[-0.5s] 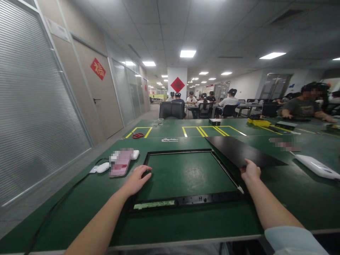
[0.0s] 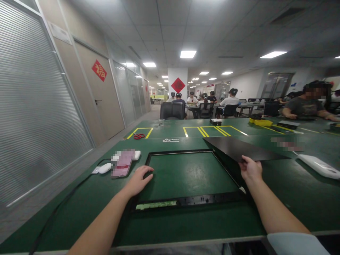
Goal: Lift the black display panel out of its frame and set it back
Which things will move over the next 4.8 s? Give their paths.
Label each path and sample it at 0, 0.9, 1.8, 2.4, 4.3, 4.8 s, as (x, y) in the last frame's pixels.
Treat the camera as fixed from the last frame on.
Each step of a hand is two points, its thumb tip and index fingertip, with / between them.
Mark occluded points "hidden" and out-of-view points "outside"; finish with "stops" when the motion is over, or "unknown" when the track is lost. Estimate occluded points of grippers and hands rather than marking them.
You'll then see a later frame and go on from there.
black display panel: (242, 149) (192, 156) (181, 163) (183, 166) (186, 171) (186, 171)
left hand: (152, 175)/(154, 173) (142, 164)/(146, 161) (140, 170)/(139, 160) (144, 173)/(148, 157) (150, 174)/(148, 166) (151, 174)/(149, 168)
right hand: (240, 156)/(250, 157) (236, 158)/(230, 148) (229, 161)/(227, 155) (229, 161)/(226, 156) (228, 162)/(227, 161) (229, 163)/(226, 162)

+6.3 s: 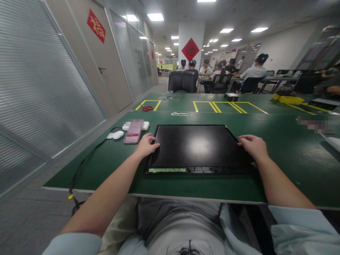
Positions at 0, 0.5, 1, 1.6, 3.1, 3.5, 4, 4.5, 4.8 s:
left hand: (161, 146)/(157, 142) (159, 145)/(158, 142) (173, 142)/(176, 136) (284, 191)/(268, 190) (268, 186)/(279, 186) (282, 203)/(291, 207) (270, 193)/(277, 195) (271, 177)/(271, 175) (289, 208)/(299, 215)

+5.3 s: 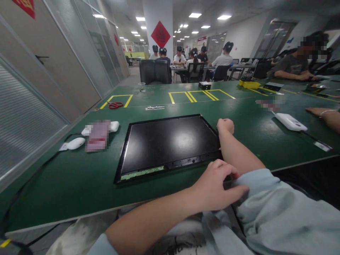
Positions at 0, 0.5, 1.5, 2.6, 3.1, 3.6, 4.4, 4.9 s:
left hand: (249, 192)/(240, 183) (262, 224)/(242, 193) (261, 232)/(268, 224) (165, 141)/(168, 138) (129, 141)/(130, 135) (128, 137)/(127, 126) (132, 132)/(130, 129) (132, 134)/(132, 129)

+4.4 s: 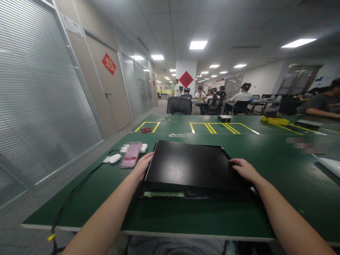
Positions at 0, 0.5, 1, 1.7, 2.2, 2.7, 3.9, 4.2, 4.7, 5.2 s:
black display panel: (192, 164) (193, 166) (193, 165) (193, 160) (203, 159) hidden (253, 149) stops
left hand: (157, 156)/(156, 152) (158, 157)/(158, 153) (158, 158)/(157, 154) (153, 157)/(155, 150) (156, 154)/(157, 154) (154, 162)/(155, 158) (153, 164)/(157, 162) (152, 165)/(157, 162) (154, 165)/(158, 164) (150, 166)/(152, 161)
right hand: (234, 166)/(228, 163) (233, 166)/(229, 163) (232, 166)/(230, 162) (239, 156)/(234, 153) (248, 153)/(241, 154) unknown

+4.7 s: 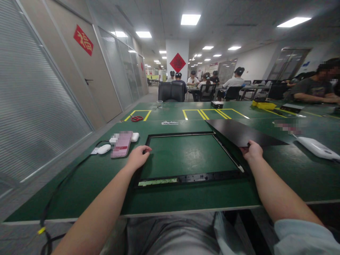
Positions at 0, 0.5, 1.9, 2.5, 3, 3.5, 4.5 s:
black display panel: (242, 132) (243, 133) (240, 132) (222, 131) (204, 135) (195, 141) (181, 147)
left hand: (147, 153)/(151, 152) (143, 154)/(145, 149) (145, 153)/(149, 151) (145, 153)/(149, 151) (146, 147)/(147, 149) (140, 140)/(145, 141) (142, 144)/(142, 140)
right hand: (246, 141)/(248, 140) (244, 142)/(248, 142) (240, 141)/(243, 140) (230, 139)/(234, 138) (224, 142)/(224, 140) unknown

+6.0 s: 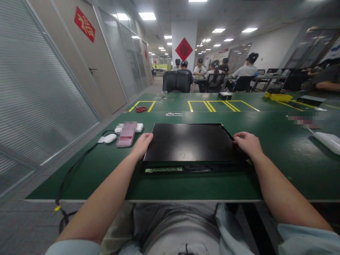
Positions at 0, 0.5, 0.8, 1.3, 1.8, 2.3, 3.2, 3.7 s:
left hand: (154, 133)/(153, 135) (156, 134)/(153, 135) (156, 135)/(154, 135) (155, 137)/(154, 136) (156, 136)/(154, 135) (155, 134)/(154, 134) (157, 139)/(155, 135) (157, 145)/(155, 142)

